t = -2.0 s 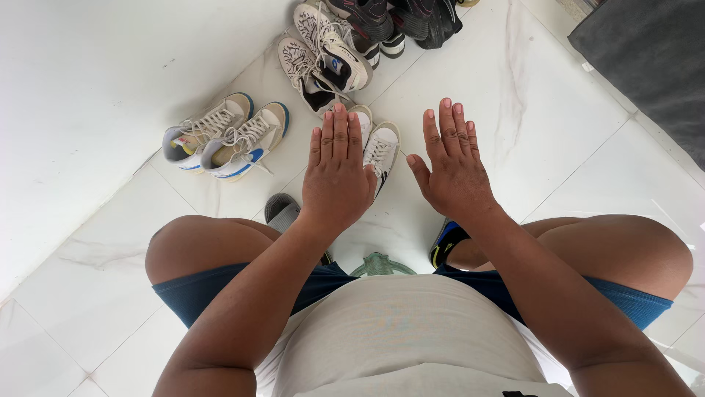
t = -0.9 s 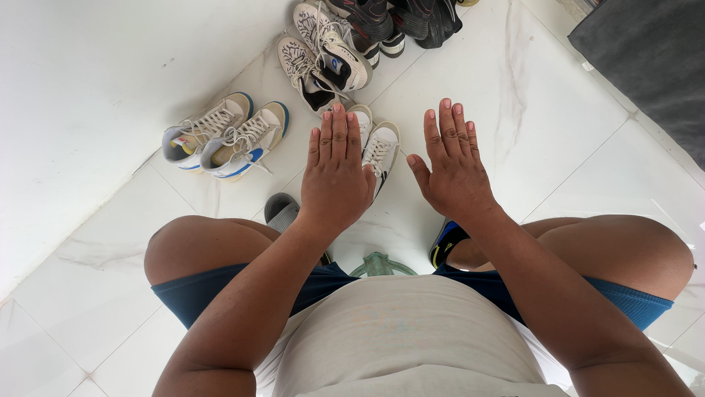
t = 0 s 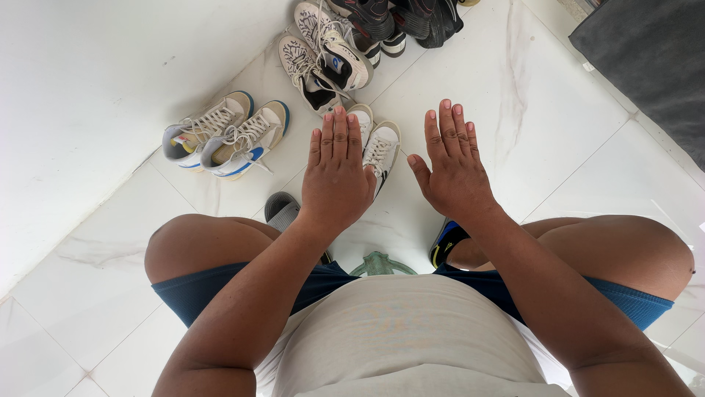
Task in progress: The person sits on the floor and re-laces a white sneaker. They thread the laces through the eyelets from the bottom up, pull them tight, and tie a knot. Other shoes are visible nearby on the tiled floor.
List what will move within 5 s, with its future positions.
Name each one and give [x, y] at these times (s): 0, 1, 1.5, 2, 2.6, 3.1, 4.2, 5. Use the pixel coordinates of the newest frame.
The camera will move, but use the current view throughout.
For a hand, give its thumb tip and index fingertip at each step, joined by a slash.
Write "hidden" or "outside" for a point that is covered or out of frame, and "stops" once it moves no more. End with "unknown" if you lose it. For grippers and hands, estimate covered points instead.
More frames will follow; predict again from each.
white low-top sneaker with black swoosh: [379, 160] [379, 160] [379, 160] [379, 160] [375, 159] [382, 165] [378, 165] [362, 168]
left hand: [366, 168]/[348, 117] [364, 165]/[344, 120] [364, 153]/[346, 121] [354, 137]/[334, 106] [341, 169]/[326, 156] [360, 195]/[351, 178] [372, 183]/[369, 146] [357, 167]/[354, 147]
right hand: [411, 158]/[432, 112] [407, 166]/[423, 120] [399, 177]/[406, 134] [374, 178]/[387, 155] [381, 186]/[393, 165] [401, 168]/[405, 156] [386, 155]/[389, 153] [383, 156]/[384, 156]

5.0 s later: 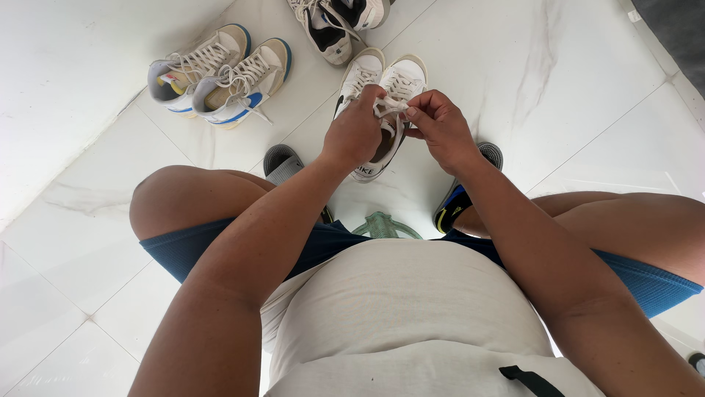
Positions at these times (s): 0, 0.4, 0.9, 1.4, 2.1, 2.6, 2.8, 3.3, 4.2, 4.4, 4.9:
white low-top sneaker with black swoosh: [391, 117] [375, 113] [391, 136] [390, 145] [392, 136] [404, 117] [394, 125] [398, 115] [406, 135] stops
left hand: [379, 119]/[378, 97] [368, 125]/[371, 91] [373, 151]/[379, 134] [362, 170]/[365, 159] [379, 143]/[382, 100] [407, 108]/[401, 112] [400, 131]/[391, 125] [398, 141]/[392, 135] [401, 148]/[400, 146] [403, 148]/[400, 144] [402, 149]/[399, 140]
right hand: [410, 108]/[410, 109] [392, 101]/[388, 99] [407, 124]/[408, 125] [394, 150]/[395, 148] [413, 103]/[406, 102] [414, 104]/[410, 104] [406, 123]/[402, 125] [401, 142]/[405, 133] [409, 149]/[408, 144] [410, 143]/[405, 139] [408, 137]/[410, 138]

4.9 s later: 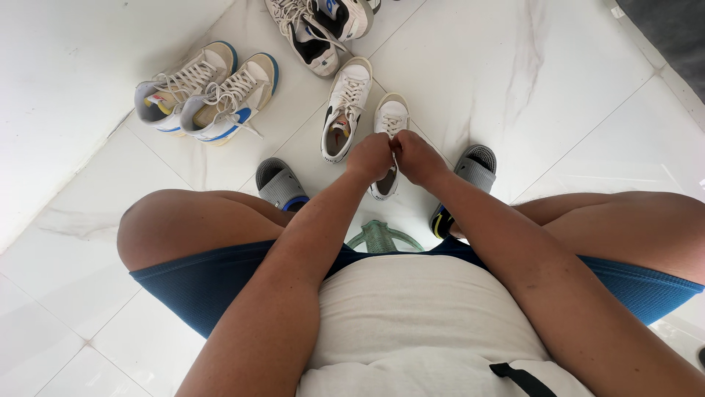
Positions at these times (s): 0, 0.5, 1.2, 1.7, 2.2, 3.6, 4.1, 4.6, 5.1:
white low-top sneaker with black swoosh: [389, 143] [389, 138] [389, 148] [390, 144] [393, 143] [391, 142] [387, 101] [378, 101] [369, 116]
left hand: [389, 157]/[386, 148] [385, 143]/[380, 143] [366, 167]/[370, 157] [394, 171]/[398, 151] [373, 172]/[376, 147] [383, 155]/[375, 148] [367, 117]/[363, 95] [380, 107]/[375, 106] [370, 118]/[370, 112]
right hand: [394, 146]/[396, 146] [392, 141]/[396, 143] [396, 150]/[395, 148] [407, 129]/[409, 132] [417, 122]/[413, 124] [409, 163]/[423, 153] [407, 127]/[407, 123] [397, 118]/[397, 117] [392, 127]/[393, 112]

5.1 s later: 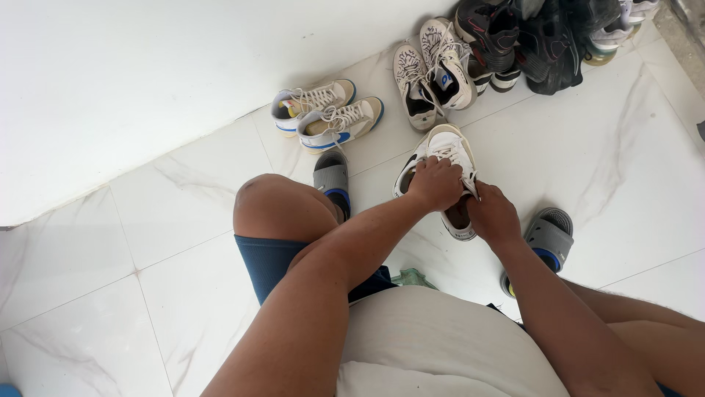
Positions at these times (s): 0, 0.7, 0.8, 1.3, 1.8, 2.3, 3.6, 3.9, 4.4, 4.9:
white low-top sneaker with black swoosh: [454, 181] [458, 176] [463, 175] [470, 175] [478, 178] [456, 191] [484, 194] [484, 190] [480, 184] [458, 163]
left hand: [455, 182]/[454, 178] [471, 170]/[467, 178] [470, 167]/[469, 177] [468, 176]/[463, 177] [474, 191]/[458, 167] [446, 206]/[440, 209] [463, 194]/[453, 195] [462, 191]/[451, 192] [456, 179]/[449, 181] [435, 164]/[428, 167]
right hand: [473, 198]/[475, 186] [476, 193]/[479, 181] [478, 191]/[483, 179] [486, 199]/[491, 186] [484, 203]/[493, 199] [468, 213]/[492, 181] [472, 200]/[478, 206] [475, 195]/[476, 200] [487, 203]/[489, 208] [496, 193]/[499, 203]

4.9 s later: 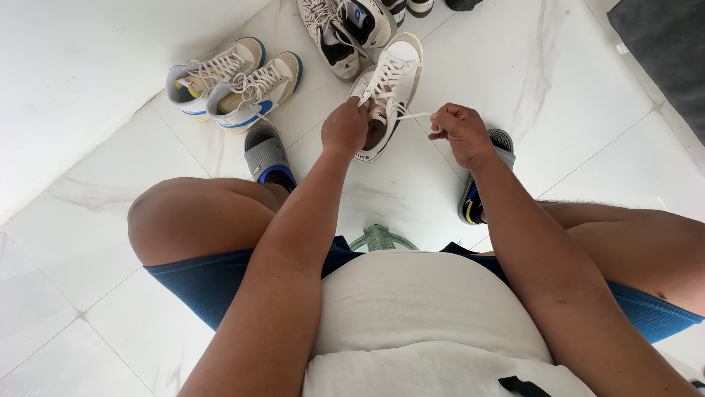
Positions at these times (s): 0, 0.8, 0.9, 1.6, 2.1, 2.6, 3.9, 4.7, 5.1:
white low-top sneaker with black swoosh: [388, 96] [417, 113] [416, 106] [431, 112] [415, 123] [430, 114] [429, 100] [411, 76] [414, 77]
left hand: [365, 104]/[360, 110] [392, 112]/[386, 116] [390, 109]/[385, 111] [412, 116]/[396, 110] [424, 136]/[403, 127] [423, 124]/[421, 123] [426, 122]/[429, 113] [406, 105]/[410, 96] [423, 96]/[386, 58]
right hand: [433, 117]/[438, 127] [411, 125]/[418, 122] [411, 120]/[416, 114] [433, 112]/[430, 113] [424, 115]/[422, 119] [433, 128]/[432, 118] [436, 121]/[439, 119] [428, 118]/[452, 108] [442, 108]/[453, 106]

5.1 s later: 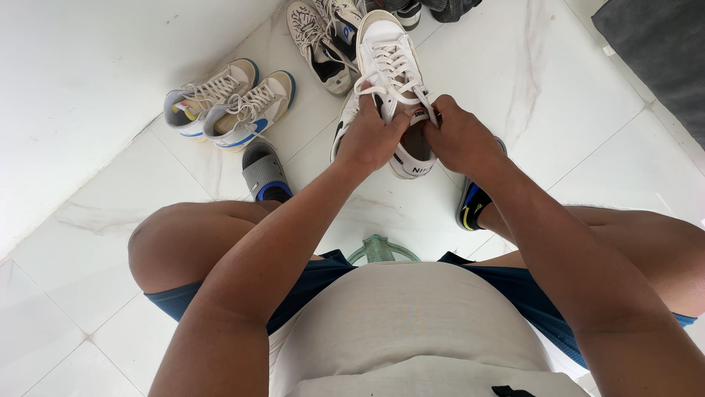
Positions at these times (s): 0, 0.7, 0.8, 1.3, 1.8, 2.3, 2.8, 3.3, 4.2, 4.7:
white low-top sneaker with black swoosh: [397, 95] [406, 102] [406, 99] [414, 98] [427, 67] [431, 52] [438, 50] [434, 82] [440, 70] [439, 92]
left hand: [406, 112]/[369, 78] [406, 120]/[408, 93] [406, 113]/[407, 92] [422, 117]/[405, 97] [427, 101]/[417, 93] [376, 81]/[363, 40] [434, 98]/[416, 90] [402, 112]/[394, 117] [421, 100]/[396, 107] [427, 101]/[407, 109]
right hand: [425, 122]/[437, 119] [436, 132]/[450, 116] [432, 130]/[446, 113] [448, 120]/[457, 112] [454, 104]/[461, 118] [471, 97]/[466, 86] [472, 107]/[471, 82] [465, 97]/[475, 123] [456, 96]/[473, 119] [437, 102]/[440, 86]

